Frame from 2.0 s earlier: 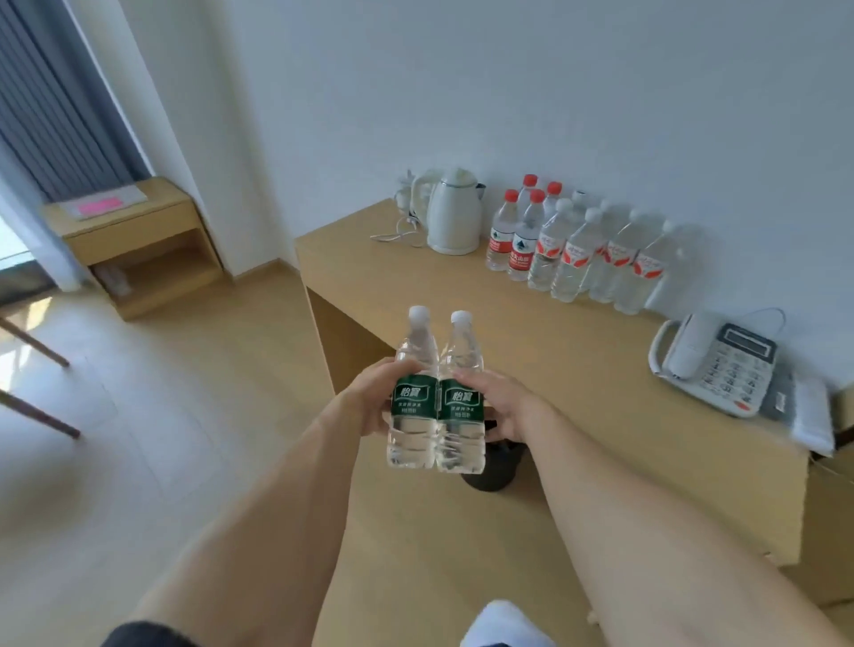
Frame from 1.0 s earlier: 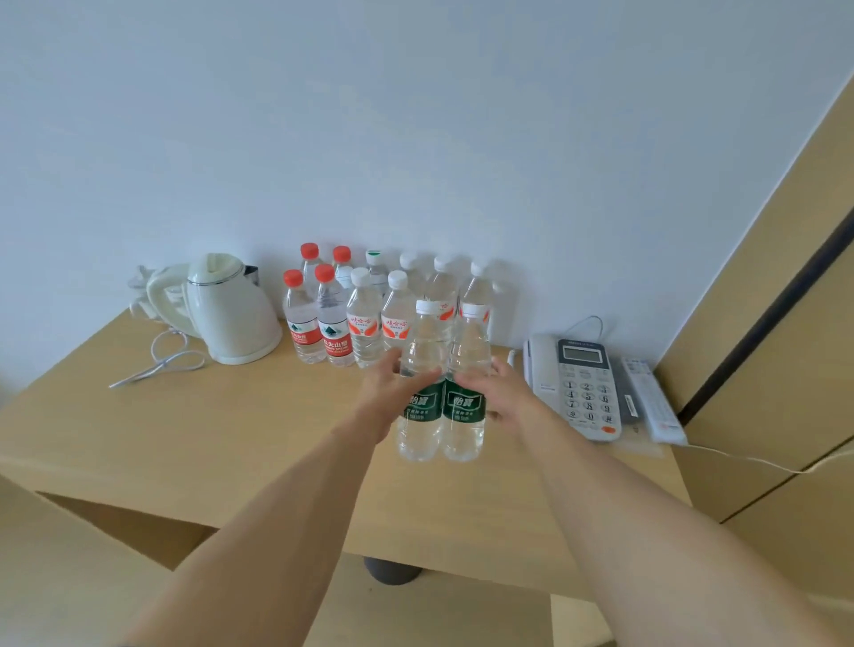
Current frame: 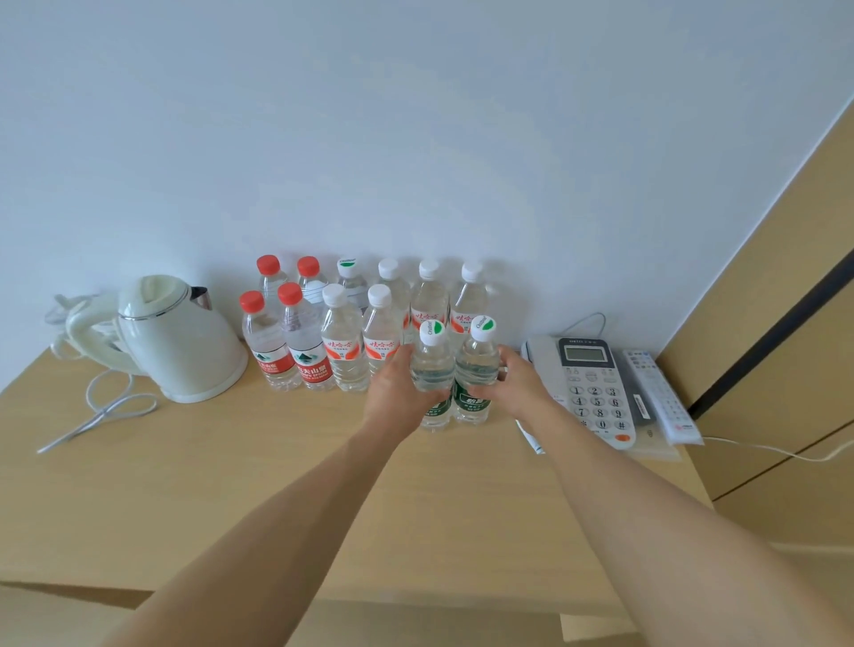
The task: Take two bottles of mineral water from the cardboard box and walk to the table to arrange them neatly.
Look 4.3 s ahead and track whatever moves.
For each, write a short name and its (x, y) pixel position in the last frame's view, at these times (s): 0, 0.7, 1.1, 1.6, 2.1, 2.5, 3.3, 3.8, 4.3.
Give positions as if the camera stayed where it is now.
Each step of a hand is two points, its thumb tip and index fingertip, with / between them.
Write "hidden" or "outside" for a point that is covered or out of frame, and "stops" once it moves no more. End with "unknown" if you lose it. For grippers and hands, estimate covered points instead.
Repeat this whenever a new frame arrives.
green-label water bottle: (432, 378) (429, 360) (427, 347) (424, 343) stops
green-label water bottle: (476, 374) (472, 371) (466, 357) (464, 339) (462, 339) (461, 340) (462, 361) stops
left hand: (446, 390)/(419, 351) (432, 338)/(415, 320) (431, 326)/(414, 311) (413, 307)/(416, 291) (417, 308)/(413, 295) (411, 307)/(413, 301) (459, 235)/(451, 226) (548, 286)/(536, 277) (764, 444)/(734, 433)
right hand: (463, 395)/(478, 354) (463, 369)/(485, 338) (457, 358)/(478, 326) (457, 342)/(474, 312) (454, 342)/(477, 316) (453, 344)/(476, 318) (528, 287)/(547, 271) (625, 367)/(647, 354) outside

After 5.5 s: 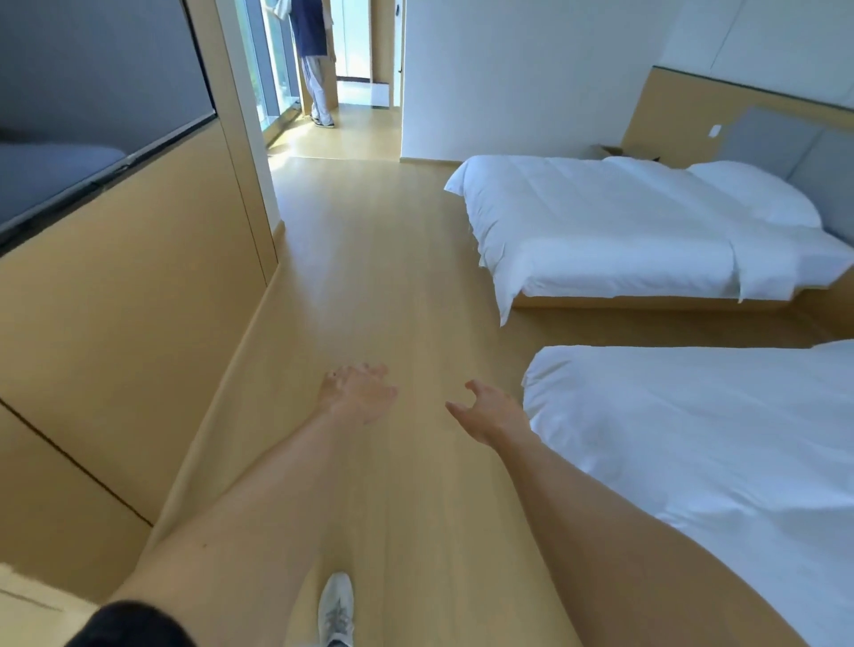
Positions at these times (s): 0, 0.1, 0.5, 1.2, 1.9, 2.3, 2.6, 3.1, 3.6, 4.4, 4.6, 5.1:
left hand: (395, 385)/(382, 370) (395, 368)/(382, 356) (362, 295)/(357, 293) (360, 244)/(358, 243) (395, 194)/(391, 194) (401, 177)/(399, 178) (395, 157)/(393, 159) (392, 141)/(390, 142) (403, 128)/(400, 129) (399, 109)/(398, 111) (395, 108)/(393, 109) (391, 100)/(389, 101)
right hand: (447, 400)/(466, 383) (444, 383)/(463, 369) (404, 303)/(421, 298) (386, 243)/(398, 241) (408, 200)/(417, 203) (417, 179)/(426, 181) (410, 157)/(419, 160) (401, 144)/(408, 147) (412, 130)/(417, 133) (407, 113)/(413, 116) (404, 110)/(410, 113) (398, 103)/(403, 106)

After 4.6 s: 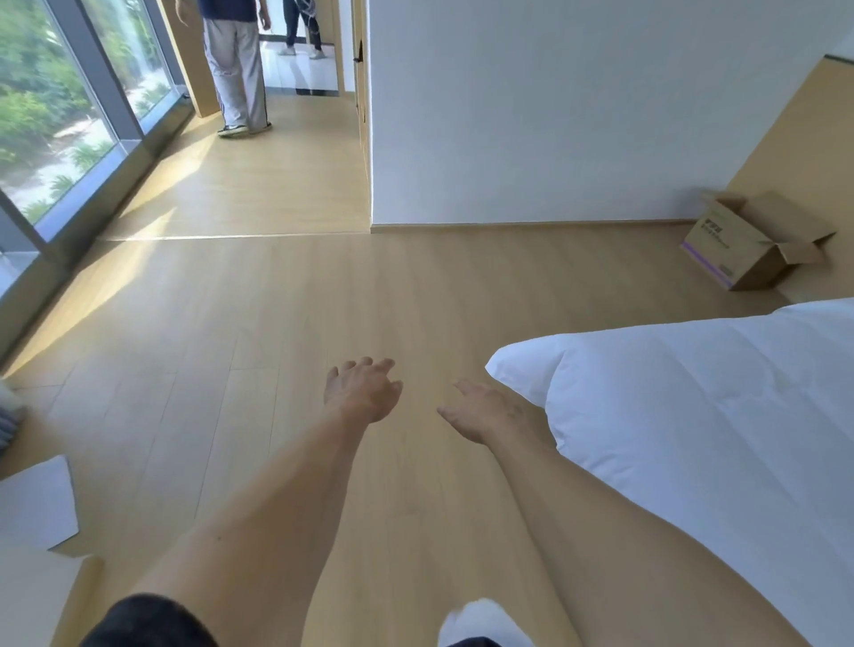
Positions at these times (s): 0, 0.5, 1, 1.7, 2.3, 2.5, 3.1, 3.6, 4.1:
left hand: (398, 379)/(389, 361) (370, 270)/(361, 262) (397, 215)/(391, 212) (447, 166)/(448, 167) (512, 150)/(514, 151) (541, 147)/(542, 150) (603, 155)/(606, 157) (633, 141)/(638, 143) (669, 137)/(671, 139)
right hand: (442, 403)/(458, 381) (395, 284)/(408, 277) (415, 225)/(426, 224) (462, 173)/(476, 177) (522, 160)/(534, 166) (547, 157)/(558, 163) (609, 160)/(623, 168) (638, 144)/(652, 151) (674, 143)/(684, 151)

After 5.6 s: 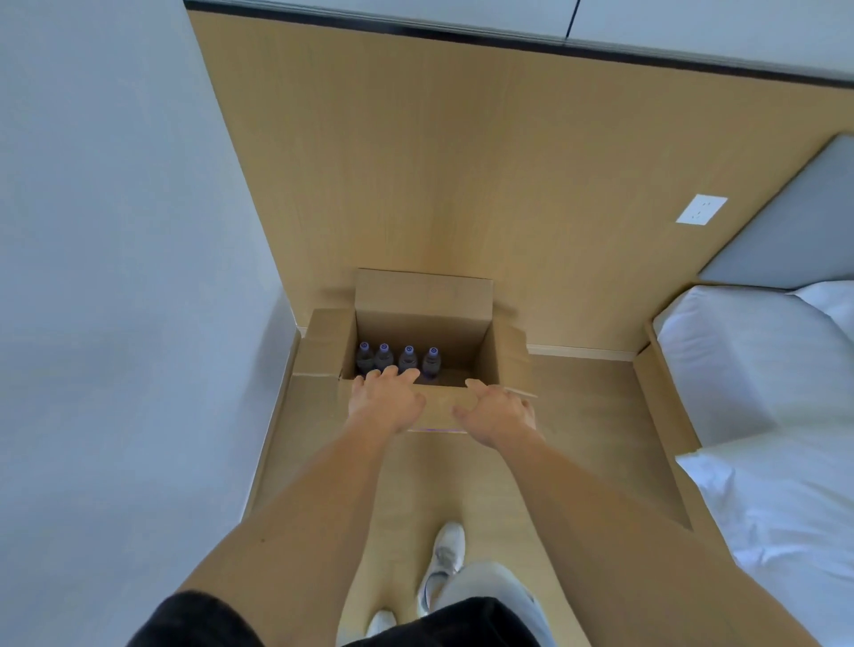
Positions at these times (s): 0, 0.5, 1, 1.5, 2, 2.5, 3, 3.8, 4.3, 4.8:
blue-capped Ganten water bottle: (408, 360) (408, 360) (408, 360) (408, 360) (408, 360) (408, 362) (416, 352) (462, 210) (515, 178) (598, 232)
blue-capped Ganten water bottle: (431, 362) (431, 362) (431, 362) (431, 362) (431, 362) (431, 362) (440, 359) (489, 228) (544, 200) (627, 266)
left hand: (417, 392)/(413, 374) (417, 293)/(410, 286) (416, 304)/(409, 301) (402, 346)/(398, 340) (408, 363)/(398, 351) (414, 370)/(401, 359) (424, 356)/(413, 353) (472, 204)/(463, 213) (524, 178)/(517, 180) (612, 225)/(606, 235)
right hand: (453, 404)/(469, 383) (436, 303)/(446, 299) (438, 311)/(448, 311) (435, 349)/(445, 346) (431, 366)/(444, 358) (425, 368)/(435, 360) (437, 360)/(441, 356) (485, 212)/(480, 225) (537, 177)/(540, 200) (629, 242)/(626, 267)

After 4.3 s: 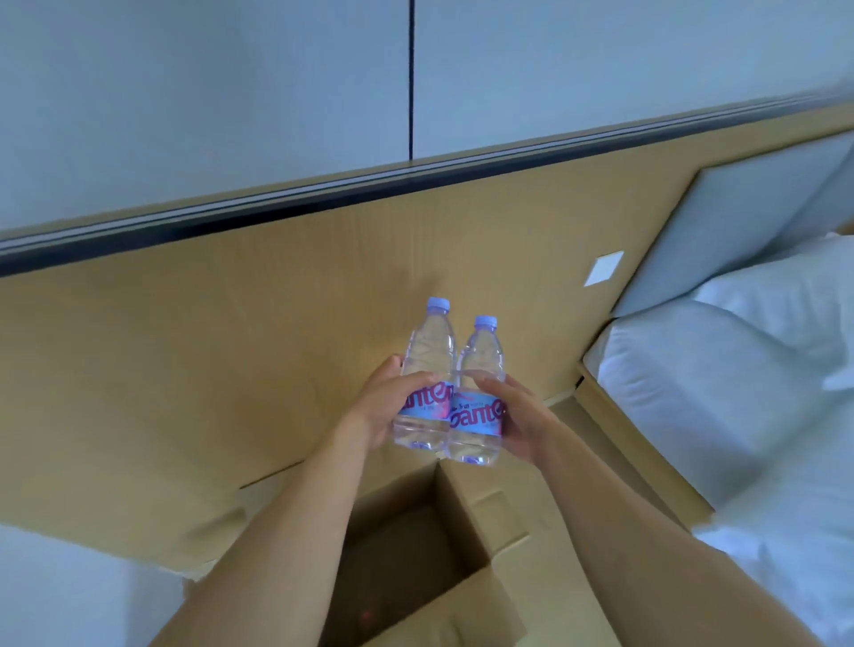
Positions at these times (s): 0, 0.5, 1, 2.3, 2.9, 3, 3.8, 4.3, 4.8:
blue-capped Ganten water bottle: (426, 380) (585, 447) outside hidden hidden hidden hidden hidden hidden
blue-capped Ganten water bottle: (478, 395) (649, 487) outside hidden hidden hidden hidden hidden hidden
left hand: (440, 381)/(427, 373) (614, 452)/(594, 440) outside unknown
right hand: (463, 384)/(465, 378) (645, 466)/(629, 460) outside unknown

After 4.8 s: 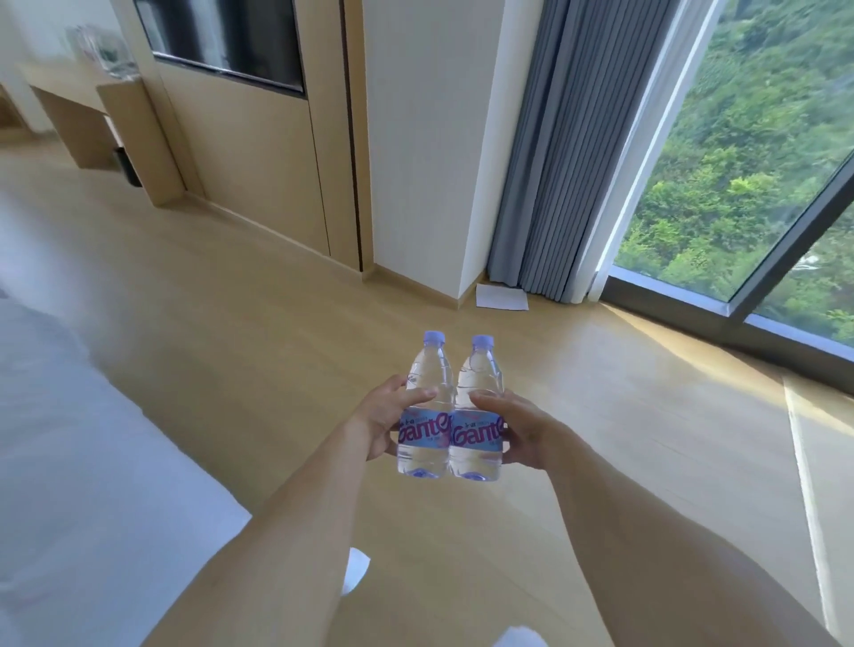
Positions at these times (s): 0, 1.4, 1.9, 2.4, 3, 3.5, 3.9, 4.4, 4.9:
blue-capped Ganten water bottle: (426, 410) (244, 230) (176, 189) (132, 169) (108, 143) (71, 123) (42, 113) (11, 91) (8, 88)
blue-capped Ganten water bottle: (478, 414) (275, 226) (208, 186) (159, 165) (133, 141) (95, 120) (67, 112) (35, 90) (31, 87)
left hand: (438, 392)/(428, 386) (247, 216)/(240, 224) (177, 174)/(174, 186) (132, 155)/(129, 168) (109, 130)/(107, 142) (70, 112)/(71, 122) (42, 103)/(43, 113) (9, 81)/(9, 91) (7, 77)/(9, 88)
right hand: (465, 401)/(466, 399) (265, 217)/(269, 227) (195, 176)/(202, 188) (149, 156)/(153, 166) (124, 134)/(128, 143) (86, 111)/(93, 121) (57, 102)/(64, 114) (24, 82)/(30, 92) (22, 80)/(28, 88)

